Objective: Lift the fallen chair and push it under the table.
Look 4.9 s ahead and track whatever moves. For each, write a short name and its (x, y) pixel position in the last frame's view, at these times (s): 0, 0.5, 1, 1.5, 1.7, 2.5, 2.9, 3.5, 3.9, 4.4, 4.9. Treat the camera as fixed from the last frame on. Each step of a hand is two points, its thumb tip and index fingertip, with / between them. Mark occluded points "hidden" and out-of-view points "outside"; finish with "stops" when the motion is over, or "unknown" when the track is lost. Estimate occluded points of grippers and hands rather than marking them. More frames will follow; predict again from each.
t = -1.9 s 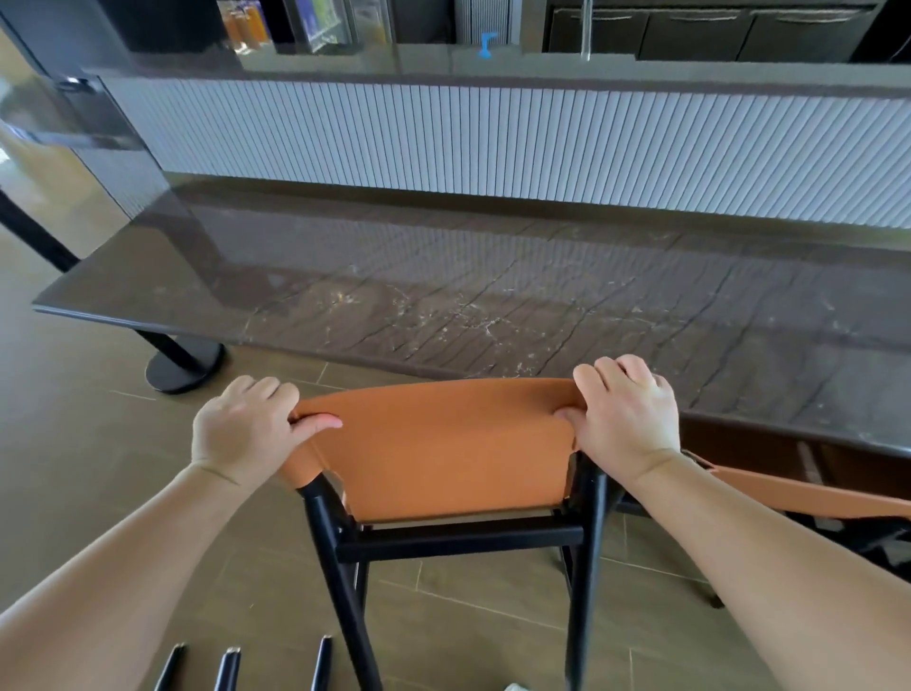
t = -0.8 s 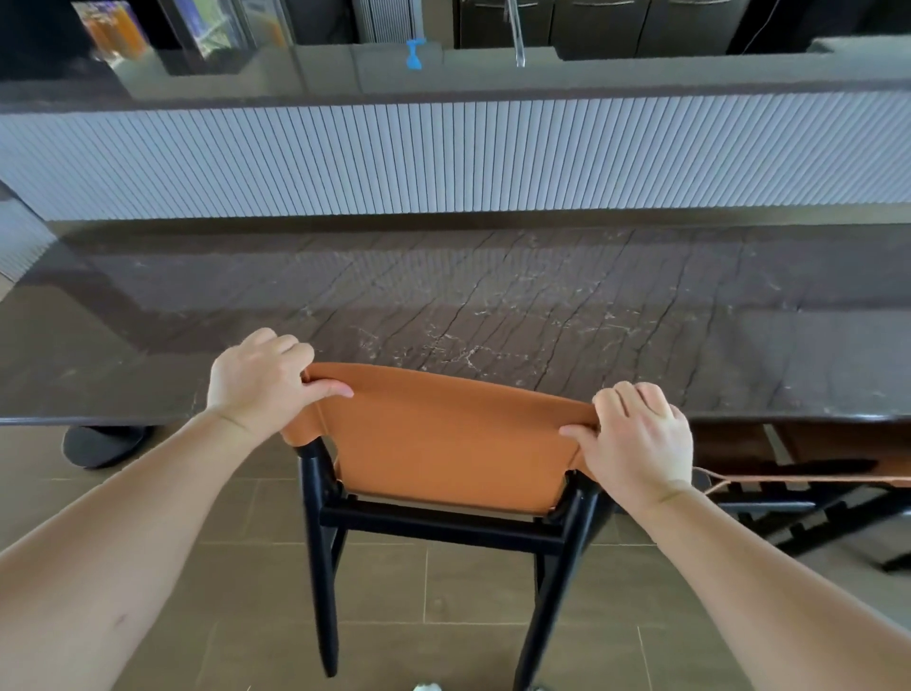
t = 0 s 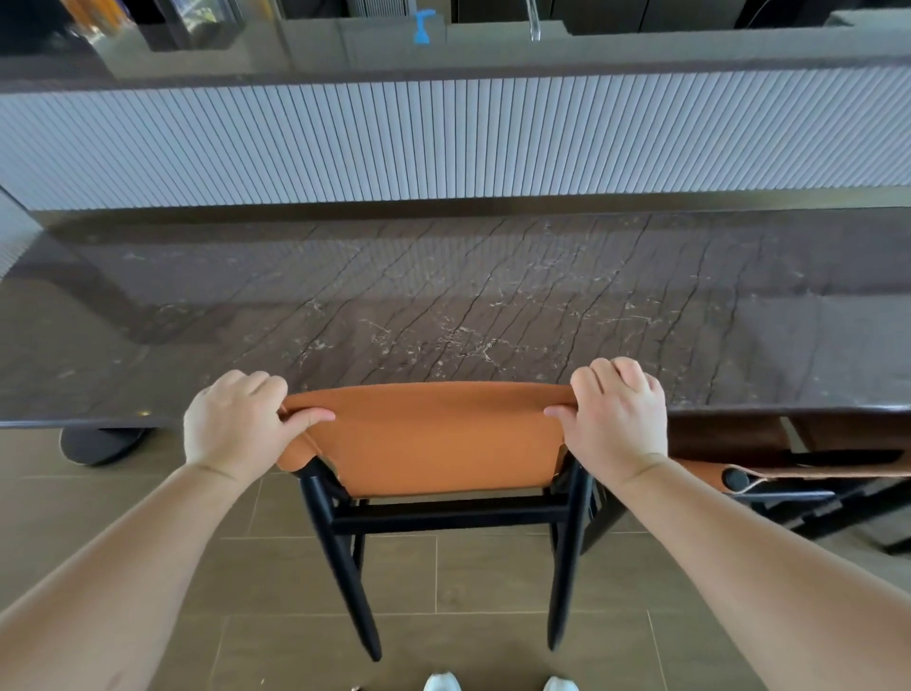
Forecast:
orange leather chair with black frame: (444, 459) (473, 460) (458, 474) (426, 470) (426, 471) (451, 474) (461, 472) (473, 472) (456, 467) (442, 466) (448, 467)
left hand: (330, 413)/(263, 426) (371, 445)/(315, 463) (355, 456)/(298, 467) (303, 435)/(259, 435) (306, 439)/(256, 444) (336, 467)/(284, 483) (360, 473)/(313, 493) (381, 462)/(339, 477) (359, 452)/(316, 458) (331, 452)/(292, 457) (346, 466)/(307, 474)
right hand: (553, 407)/(585, 396) (590, 401)/(622, 388) (583, 445)/(608, 443) (528, 456)/(547, 465) (532, 458)/(550, 468) (563, 444)/(577, 447) (582, 441)/(599, 437) (603, 437)/(622, 436) (596, 467)/(601, 467) (570, 471)/(569, 472) (579, 484)/(575, 477)

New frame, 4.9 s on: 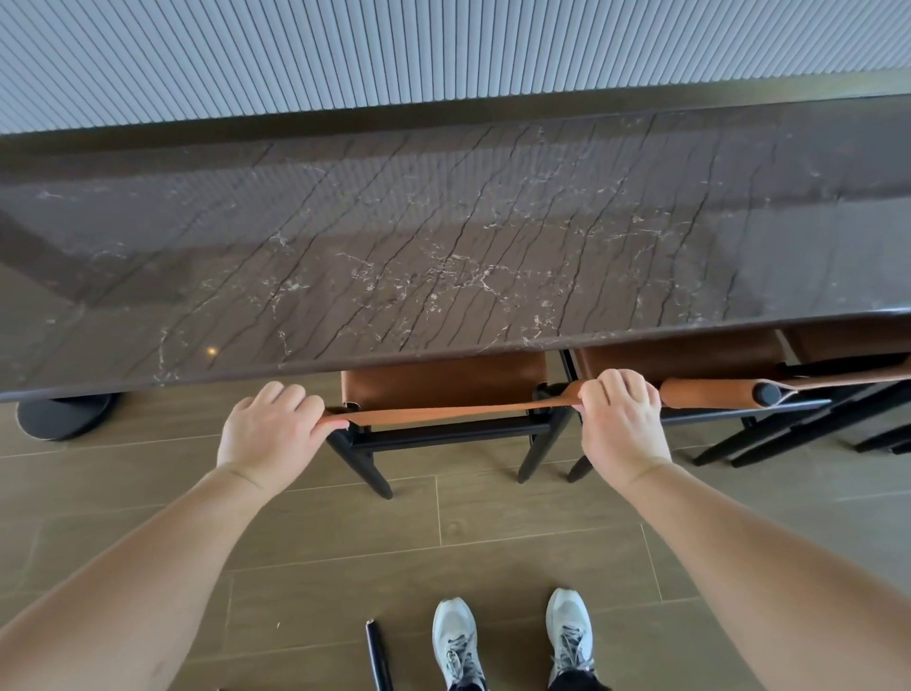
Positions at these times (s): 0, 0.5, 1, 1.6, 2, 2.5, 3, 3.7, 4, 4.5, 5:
orange leather chair with black frame: (448, 407) (452, 414) (503, 436) outside stops
left hand: (341, 416)/(297, 428) (350, 435)/(308, 410) (479, 468)/(453, 444) outside unknown
right hand: (596, 412)/(593, 405) (578, 427)/(583, 399) (581, 471)/(570, 418) outside unknown

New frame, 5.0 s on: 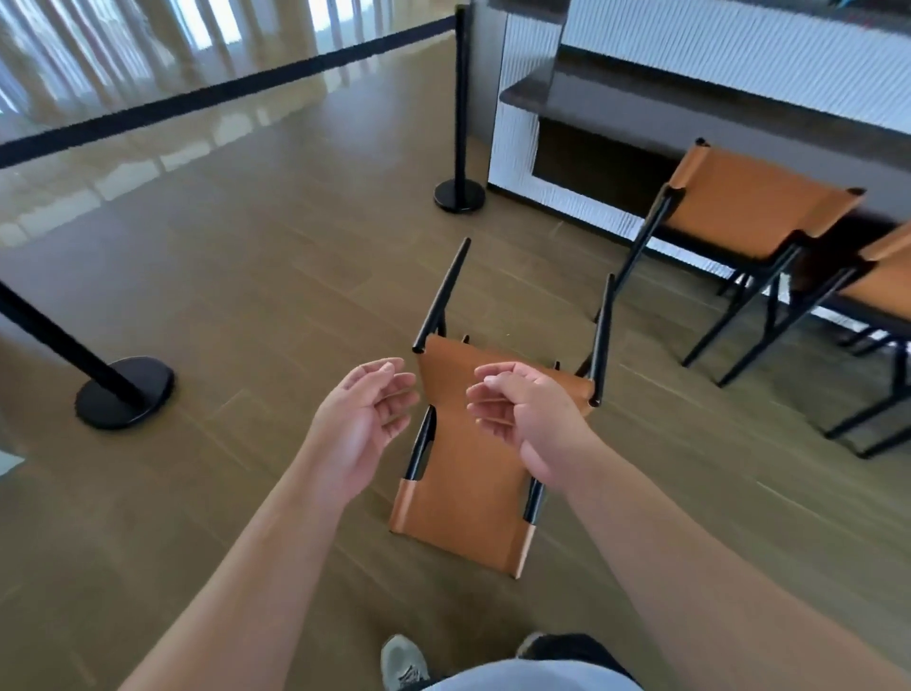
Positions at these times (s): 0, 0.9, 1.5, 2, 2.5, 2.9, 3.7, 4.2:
left hand: (390, 370)/(404, 363) (486, 342)/(499, 350) (430, 356)/(441, 361) (464, 398)/(470, 402) (472, 461)/(476, 465) (463, 488)/(466, 491) (439, 545)/(451, 512) (424, 538)/(451, 516)
right hand: (492, 380)/(475, 374) (562, 416)/(550, 404) (502, 413)/(495, 402) (516, 447)/(507, 438) (506, 496)/(501, 489) (496, 516)/(491, 512) (490, 567)/(485, 535) (490, 564)/(486, 527)

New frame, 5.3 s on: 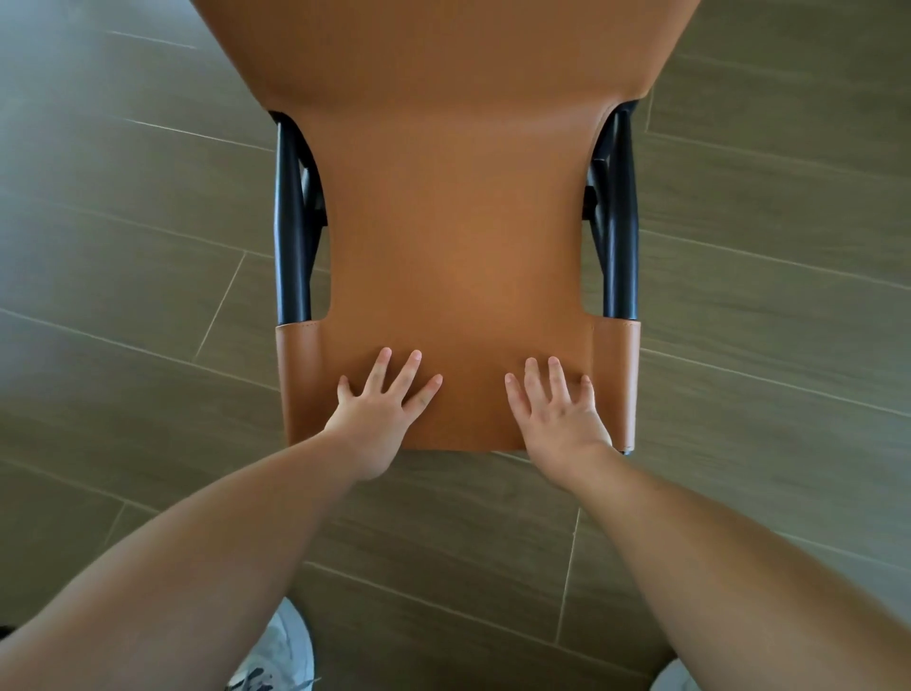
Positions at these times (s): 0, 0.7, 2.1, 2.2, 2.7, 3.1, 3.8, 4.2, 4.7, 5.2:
orange leather chair with black frame: (455, 150) (451, 9) outside outside outside outside outside outside outside outside
left hand: (368, 436)/(433, 371) (276, 351)/(430, 292) unknown
right hand: (547, 433)/(516, 368) (620, 378)/(533, 279) unknown

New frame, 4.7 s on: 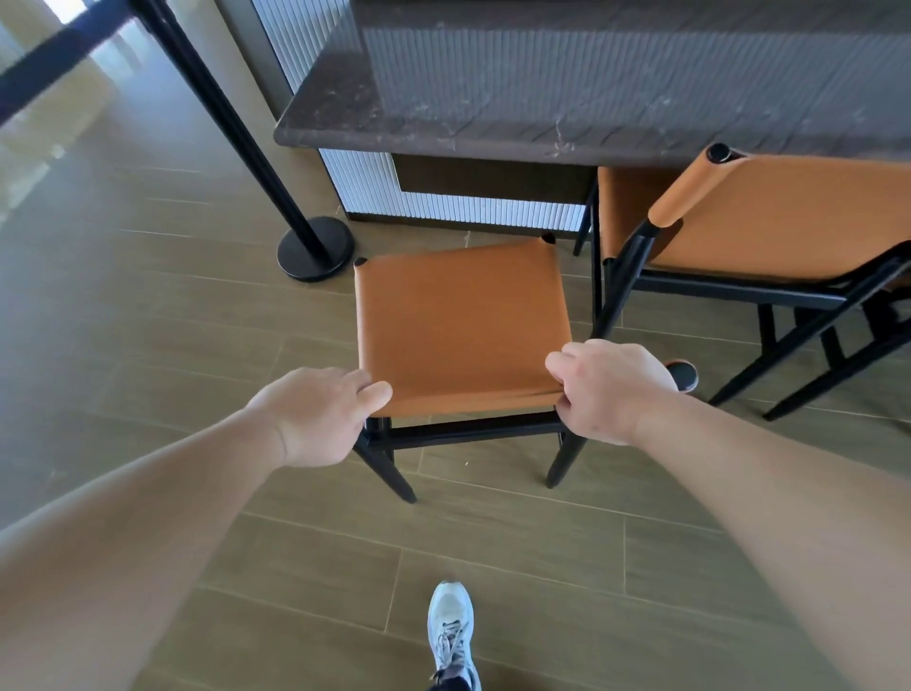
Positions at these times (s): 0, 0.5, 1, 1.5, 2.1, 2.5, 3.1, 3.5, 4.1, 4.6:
orange leather chair with black frame: (463, 363) (461, 375) (454, 296) (437, 213) (421, 174) (397, 158) (376, 142) (387, 140) (429, 131) (392, 137)
left hand: (358, 408)/(367, 402) (338, 401)/(318, 402) (320, 300)/(303, 291) (331, 160)/(310, 153) (297, 127)/(275, 107) (262, 101)/(246, 95) (283, 102)/(265, 92) (307, 101)/(292, 99) (347, 103)/(326, 104) (309, 106)/(283, 99)
right hand: (559, 392)/(572, 390) (601, 385)/(616, 367) (577, 275)/(599, 267) (560, 208)/(580, 206) (525, 162)/(549, 152) (476, 135)/(492, 129) (479, 134)/(496, 130) (503, 118)/(524, 111) (547, 95)/(568, 86) (484, 134)/(503, 125)

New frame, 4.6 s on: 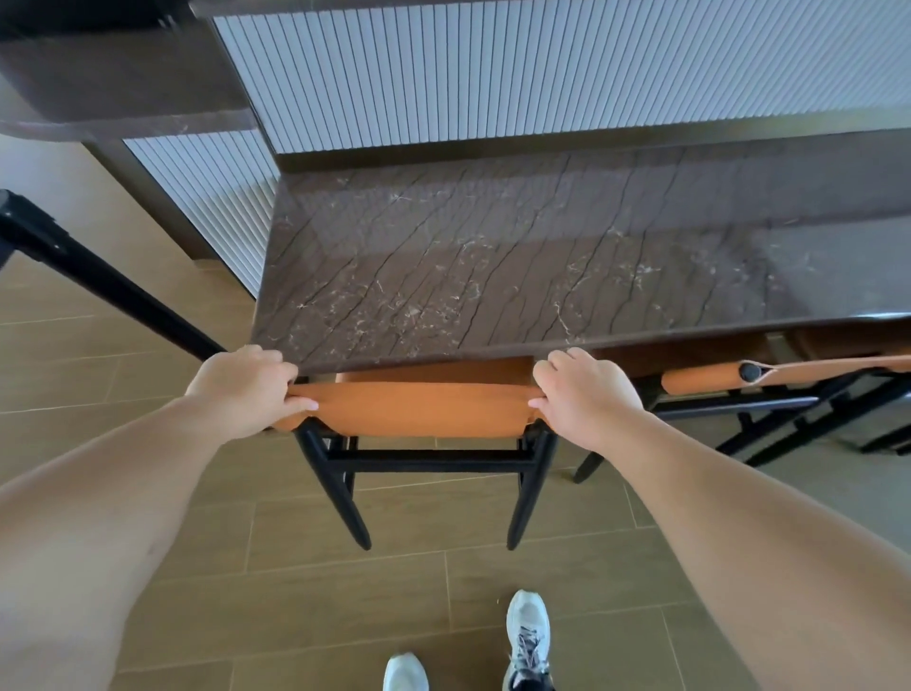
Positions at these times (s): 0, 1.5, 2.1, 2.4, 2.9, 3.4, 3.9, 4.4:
orange leather chair with black frame: (430, 420) (460, 408) (491, 421) (506, 418) (506, 401) (511, 391) (510, 386) (504, 402)
left hand: (319, 397)/(284, 394) (353, 407)/(323, 413) (394, 456)/(370, 466) (417, 480)/(404, 487) (399, 419)/(383, 424) (397, 416)/(380, 422) (412, 406)/(384, 414) (404, 414)/(386, 396)
right hand: (531, 400)/(547, 386) (563, 372)/(576, 361) (597, 385)/(611, 375) (616, 395)/(627, 385) (603, 386)/(622, 383) (604, 383)/(611, 380) (610, 384)/(611, 379) (611, 390)/(610, 374)

